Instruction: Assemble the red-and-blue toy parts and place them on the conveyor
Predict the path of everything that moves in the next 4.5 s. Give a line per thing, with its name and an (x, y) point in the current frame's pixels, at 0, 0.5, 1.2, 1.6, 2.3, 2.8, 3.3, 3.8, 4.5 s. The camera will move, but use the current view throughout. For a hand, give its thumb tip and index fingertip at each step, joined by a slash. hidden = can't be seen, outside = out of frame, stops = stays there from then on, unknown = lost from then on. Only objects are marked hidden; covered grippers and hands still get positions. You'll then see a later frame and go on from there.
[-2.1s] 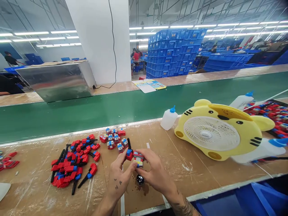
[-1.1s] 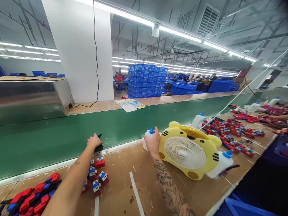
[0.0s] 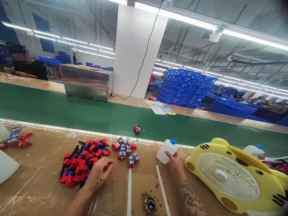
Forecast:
white glue bottle with blue nozzle: (166, 151) (186, 186) (177, 213) (178, 211) (182, 197) (178, 148) stops
red toy arm with black barrel: hidden hidden hidden hidden hidden (104, 179) (118, 177) (108, 189) (151, 207)
red-and-blue toy body: (136, 158) (136, 158) (136, 158) (136, 158) (136, 158) (136, 158) (136, 157) (140, 154) (168, 184)
left hand: (113, 164)/(114, 165) (113, 172)/(114, 172) (113, 171)/(114, 172) (113, 171)/(114, 173) (104, 175)/(105, 171) (103, 181)/(106, 169) (119, 180)/(120, 171) (108, 195)/(109, 187) (147, 207)/(154, 199)
right hand: (167, 150)/(172, 144) (186, 187)/(181, 170) outside/(178, 206) outside/(175, 200) (182, 204)/(173, 181) (175, 148)/(181, 145) (140, 162)/(139, 154) (139, 158)/(137, 151) (177, 184)/(168, 175)

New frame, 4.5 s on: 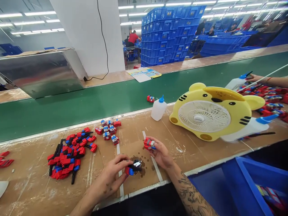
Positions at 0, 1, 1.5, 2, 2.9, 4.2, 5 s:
red toy arm with black barrel: (130, 170) (149, 162) (136, 148) (120, 132) (114, 105) (134, 102) (134, 102)
red-and-blue toy body: (149, 145) (159, 153) (147, 152) (127, 140) (113, 110) (127, 106) (127, 106)
red toy arm with black barrel: hidden hidden hidden hidden hidden (94, 162) (138, 174)
red-and-blue toy body: hidden hidden (117, 123) (117, 123) (123, 122) (151, 153) (159, 155)
left hand: (126, 172)/(133, 163) (129, 168)/(141, 168) (135, 157)/(135, 147) (132, 143)/(121, 129) (118, 108)/(115, 106) (91, 165)/(93, 161) (131, 173)/(142, 173)
right hand: (154, 144)/(147, 138) (157, 164)/(156, 146) (143, 165)/(144, 148) (129, 144)/(126, 134) (123, 127)/(119, 117) (155, 153)/(152, 147) (159, 161)/(159, 153)

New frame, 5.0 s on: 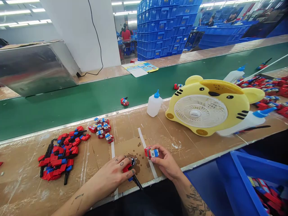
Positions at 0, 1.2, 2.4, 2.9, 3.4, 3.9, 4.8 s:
red toy arm with black barrel: (130, 174) (112, 135) (148, 92) stops
red-and-blue toy body: (152, 153) (115, 143) (149, 92) stops
red toy arm with black barrel: hidden hidden hidden (88, 151) (94, 163) (94, 179) (112, 174)
red-and-blue toy body: hidden hidden (125, 134) (131, 142) (135, 151) (145, 147) (148, 151)
left hand: (124, 173)/(136, 172) (125, 140)/(114, 130) (88, 128)/(88, 127) (84, 159)/(92, 155) (92, 166)/(95, 159) (90, 181)/(95, 178) (110, 166)/(111, 162)
right hand: (152, 160)/(153, 151) (121, 145)/(115, 134) (122, 134)/(121, 129) (136, 140)/(130, 136) (138, 158)/(132, 140) (148, 154)/(144, 140) (152, 156)/(148, 142)

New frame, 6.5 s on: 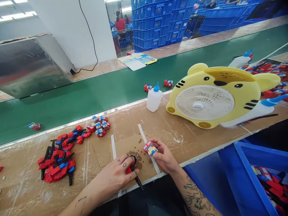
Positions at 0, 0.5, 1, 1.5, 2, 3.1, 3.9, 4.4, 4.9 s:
red toy arm with black barrel: (132, 172) (124, 153) (124, 152) (114, 131) (98, 136) (112, 118) (140, 90) stops
red-and-blue toy body: (150, 149) (141, 155) (139, 150) (121, 139) (84, 144) (105, 120) (138, 89) stops
red toy arm with black barrel: hidden hidden hidden hidden hidden hidden hidden (63, 174) (73, 173)
red-and-blue toy body: hidden hidden hidden hidden hidden hidden hidden (103, 127) (124, 133)
left hand: (129, 173)/(144, 172) (124, 159)/(124, 144) (124, 159)/(123, 142) (127, 141)/(118, 129) (81, 149)/(98, 127) (104, 119)/(110, 110) (109, 112)/(107, 105) (61, 179)/(61, 170) (76, 176)/(81, 165)
right hand: (154, 155)/(150, 141) (144, 167)/(142, 145) (143, 161)/(140, 142) (123, 145)/(121, 132) (133, 131)/(134, 123) (132, 133)/(132, 129) (134, 131)/(135, 130) (106, 131)/(99, 125) (123, 132)/(126, 129)

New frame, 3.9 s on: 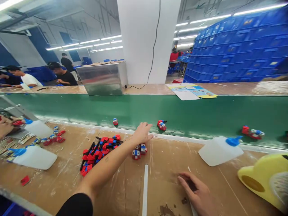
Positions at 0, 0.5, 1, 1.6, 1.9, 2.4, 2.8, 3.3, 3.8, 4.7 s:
red toy arm with black barrel: hidden (84, 184) (103, 212) outside outside outside outside (181, 214) (155, 170) (151, 118)
red-and-blue toy body: hidden (138, 153) (174, 184) outside outside outside outside outside (163, 187) (149, 122)
red-and-blue toy body: (116, 122) (116, 122) (116, 122) (116, 122) (116, 122) (116, 122) (116, 122) (116, 122) (116, 122) (163, 134)
left hand: (152, 136)/(151, 127) (93, 181)/(95, 170) (115, 200)/(117, 185) outside outside outside outside outside/(176, 196) (164, 174)/(154, 151) (152, 123)/(148, 120)
right hand: (180, 178)/(179, 176) (144, 156)/(139, 145) (175, 179)/(175, 173) outside/(204, 203) outside/(206, 211) outside/(209, 211) outside outside/(187, 207) (160, 181)/(155, 168) (163, 128)/(163, 131)

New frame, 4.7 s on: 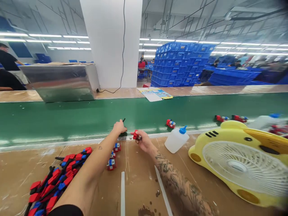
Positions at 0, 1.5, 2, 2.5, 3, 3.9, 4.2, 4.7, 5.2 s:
red toy arm with black barrel: (123, 122) (161, 136) stops
red-and-blue toy body: (121, 127) (162, 137) stops
red toy arm with black barrel: hidden outside outside outside (136, 188) (127, 125) (132, 132) stops
red-and-blue toy body: (136, 136) outside outside outside (143, 205) (126, 127) (131, 131) stops
red-and-blue toy body: hidden hidden hidden (118, 150) (118, 150) (122, 148) (145, 176) (167, 212) outside
red toy arm with black barrel: hidden hidden hidden hidden hidden hidden hidden (73, 208) outside
left hand: (126, 127)/(123, 124) outside outside outside/(149, 213) (153, 207)/(139, 179) (129, 126)/(126, 121) (112, 139)/(114, 134) (73, 212)/(74, 197) outside/(99, 215)
right hand: (135, 130)/(136, 133) outside/(174, 207) outside/(179, 211) outside/(167, 207) (144, 208)/(143, 190) (121, 154)/(119, 147) (143, 185)/(146, 171) (175, 203)/(162, 184) outside/(168, 201)

